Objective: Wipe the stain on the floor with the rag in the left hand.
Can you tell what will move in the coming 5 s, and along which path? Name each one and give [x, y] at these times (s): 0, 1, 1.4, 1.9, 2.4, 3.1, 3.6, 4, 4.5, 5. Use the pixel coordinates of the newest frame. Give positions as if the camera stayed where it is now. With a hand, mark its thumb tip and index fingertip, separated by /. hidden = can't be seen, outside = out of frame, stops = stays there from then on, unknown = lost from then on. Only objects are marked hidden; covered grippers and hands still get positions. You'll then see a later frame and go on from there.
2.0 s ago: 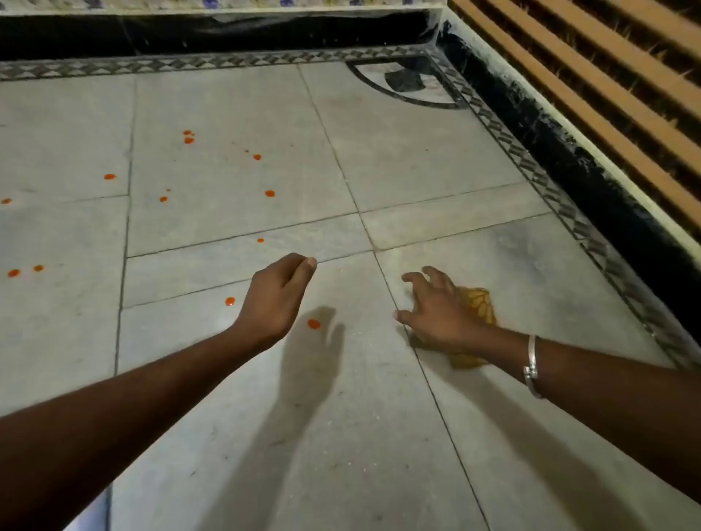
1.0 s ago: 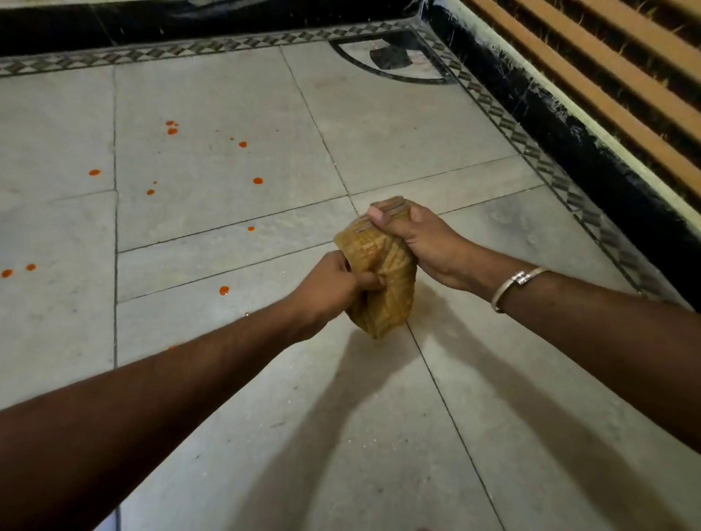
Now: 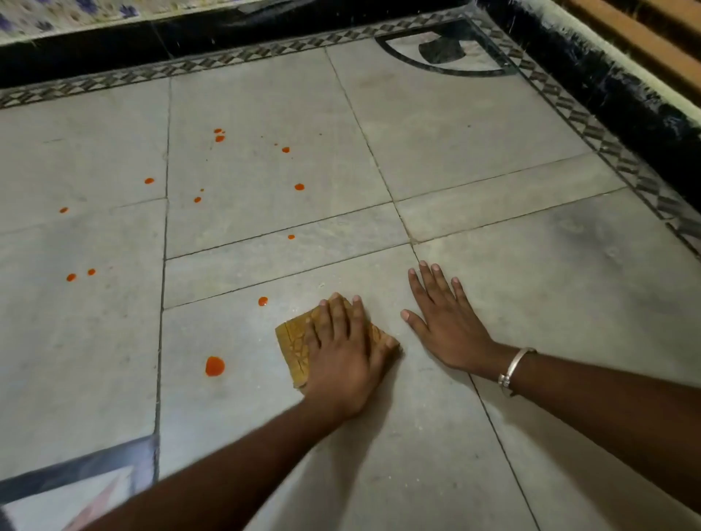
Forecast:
mustard yellow rag: [329, 344] [349, 329] [354, 328] [281, 325] [245, 336] [241, 292] [223, 400] [236, 337] [224, 354] [240, 377]
left hand: [388, 335]/[354, 292] [399, 352]/[384, 298] [403, 343]/[389, 297] [295, 328]/[292, 276] [285, 319]/[263, 291] [234, 256]/[242, 246] [234, 379]/[215, 341] [253, 326]/[226, 299] [233, 330]/[212, 315] [117, 377]/[134, 363]
right hand: [407, 312]/[416, 270] [416, 310]/[419, 274] [415, 311]/[418, 275] [386, 298]/[391, 260] [361, 293]/[372, 256] [359, 296]/[368, 259] [358, 298]/[363, 260] stops

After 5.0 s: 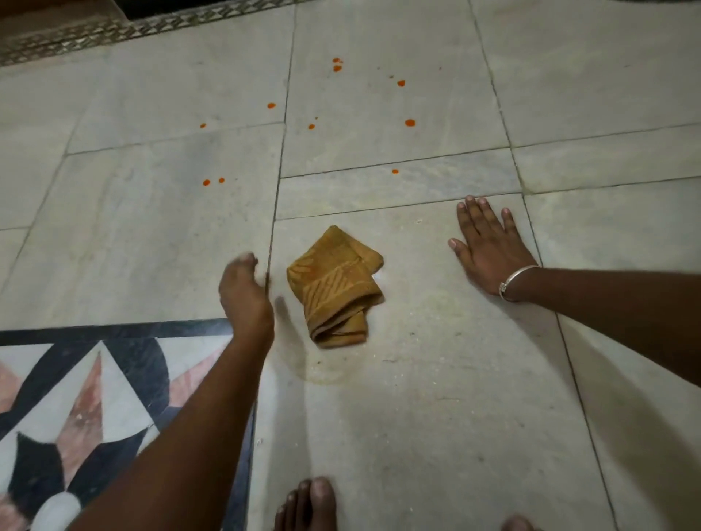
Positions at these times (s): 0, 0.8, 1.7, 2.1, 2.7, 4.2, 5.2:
mustard yellow rag: [335, 287] [344, 323] [390, 271] [378, 296] [378, 231] [399, 180] [397, 176]
left hand: [245, 261]/[256, 254] [371, 322]/[367, 289] [422, 267]/[416, 238] [414, 289]/[400, 257] [404, 220]/[391, 200] [415, 202]/[413, 172] [418, 185]/[409, 165]
right hand: [456, 240]/[465, 205] [455, 241]/[465, 207] [459, 246]/[468, 210] [459, 244]/[469, 209] [443, 224]/[463, 193] [451, 187]/[463, 162] [447, 151]/[465, 132]

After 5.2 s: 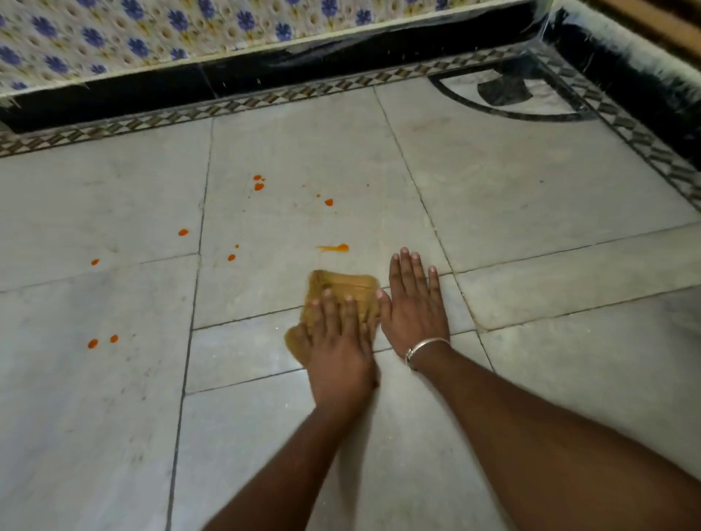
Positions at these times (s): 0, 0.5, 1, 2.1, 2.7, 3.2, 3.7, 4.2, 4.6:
mustard yellow rag: [335, 317] [340, 289] [309, 286] [278, 343] [307, 266] [330, 252] [317, 258] [307, 242] [286, 248]
left hand: [360, 329]/[347, 301] [359, 301]/[351, 279] [321, 314]/[320, 291] [305, 364]/[287, 324] [334, 276]/[312, 255] [361, 257]/[342, 237] [341, 277]/[333, 262] [248, 210]/[247, 216] [335, 246]/[326, 220]
right hand: [387, 290]/[403, 261] [387, 285]/[404, 260] [374, 280]/[395, 250] [367, 207]/[384, 183] [372, 235]/[390, 213] [365, 237]/[387, 218] [371, 236]/[388, 216] [359, 221]/[381, 206] [360, 226]/[380, 204]

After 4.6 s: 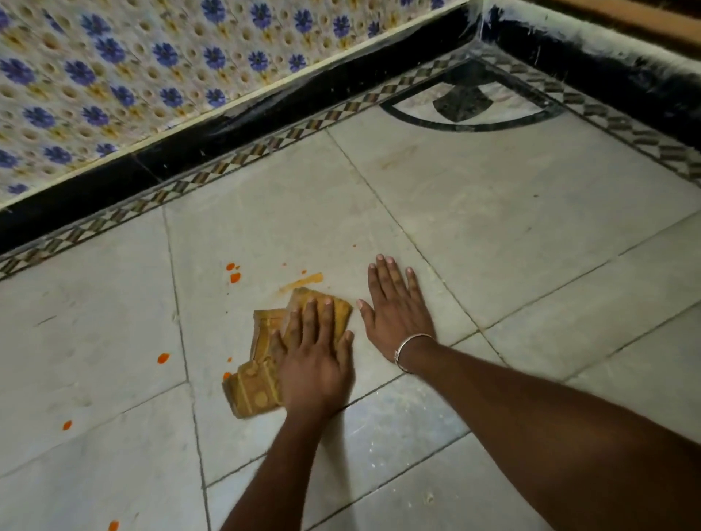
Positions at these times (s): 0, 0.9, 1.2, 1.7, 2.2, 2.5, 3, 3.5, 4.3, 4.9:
mustard yellow rag: [287, 350] [284, 285] [322, 250] [282, 265] [292, 317] [228, 234] [236, 288] [238, 298] [236, 275] [218, 314]
left hand: [341, 332]/[323, 303] [321, 262]/[304, 245] [356, 247]/[354, 229] [316, 248]/[306, 230] [323, 303]/[327, 278] [210, 220]/[214, 204] [261, 281]/[253, 257] [270, 283]/[249, 265] [265, 264]/[237, 250] [241, 294]/[217, 284]
right hand: [362, 301]/[375, 267] [379, 249]/[393, 223] [382, 248]/[392, 219] [368, 256]/[374, 225] [375, 259]/[378, 231] [336, 288]/[345, 266] [277, 302]/[291, 278] [285, 278]/[292, 248] [280, 276]/[292, 248] [278, 279]/[290, 250]

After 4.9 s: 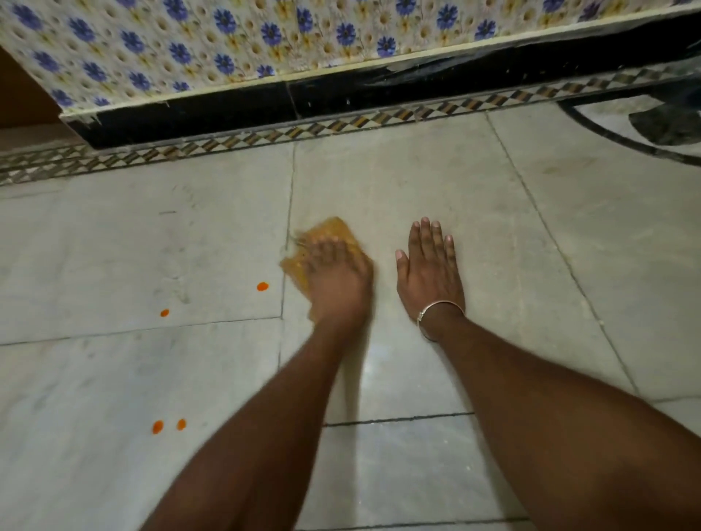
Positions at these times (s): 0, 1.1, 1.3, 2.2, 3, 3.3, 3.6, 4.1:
mustard yellow rag: [326, 265] [300, 350] [266, 369] [311, 371] [356, 343] [320, 292] [306, 419] [228, 334]
left hand: [358, 253]/[333, 235] [348, 338]/[332, 294] [311, 344]/[287, 306] [363, 360]/[347, 314] [414, 352]/[415, 304] [357, 295]/[349, 255] [355, 417]/[363, 372] [215, 268]/[192, 236]
right hand: [404, 252]/[420, 226] [351, 318]/[372, 287] [356, 323]/[373, 292] [362, 320]/[373, 295] [410, 295]/[426, 281] [421, 299]/[440, 279] [405, 340]/[420, 316] [324, 329]/[343, 289]

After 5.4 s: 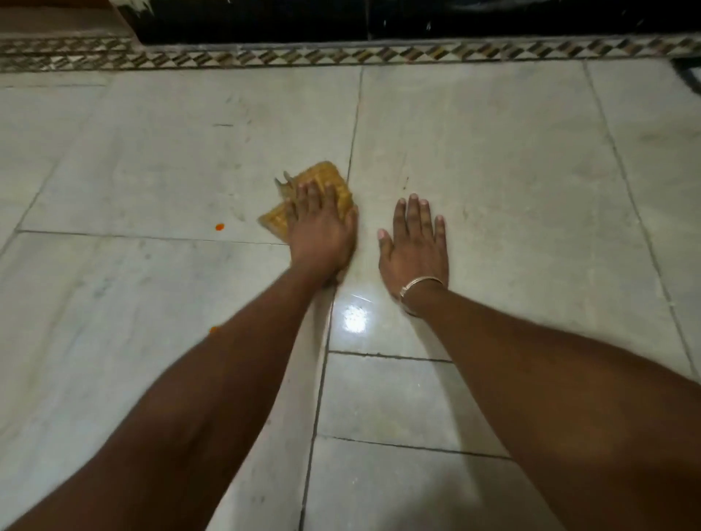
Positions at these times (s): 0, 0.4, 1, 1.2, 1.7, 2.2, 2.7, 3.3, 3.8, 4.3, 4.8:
mustard yellow rag: [310, 210] [300, 211] [289, 216] [271, 171] [233, 223] [217, 220] [220, 228] [249, 214] [249, 199] [213, 230] [223, 240]
left hand: [348, 210]/[319, 188] [337, 210]/[307, 189] [320, 201]/[303, 202] [253, 119]/[262, 148] [233, 211]/[211, 211] [168, 211]/[177, 216] [249, 227]/[235, 200] [258, 221]/[247, 199] [257, 203]/[245, 186] [223, 232]/[209, 217] [242, 242]/[220, 235]
right hand: [385, 232]/[406, 203] [386, 238]/[406, 208] [388, 240]/[406, 212] [364, 220]/[384, 192] [299, 244]/[317, 210] [297, 243]/[316, 209] [297, 243]/[313, 208] [299, 244]/[313, 209] [302, 244]/[321, 209] stops

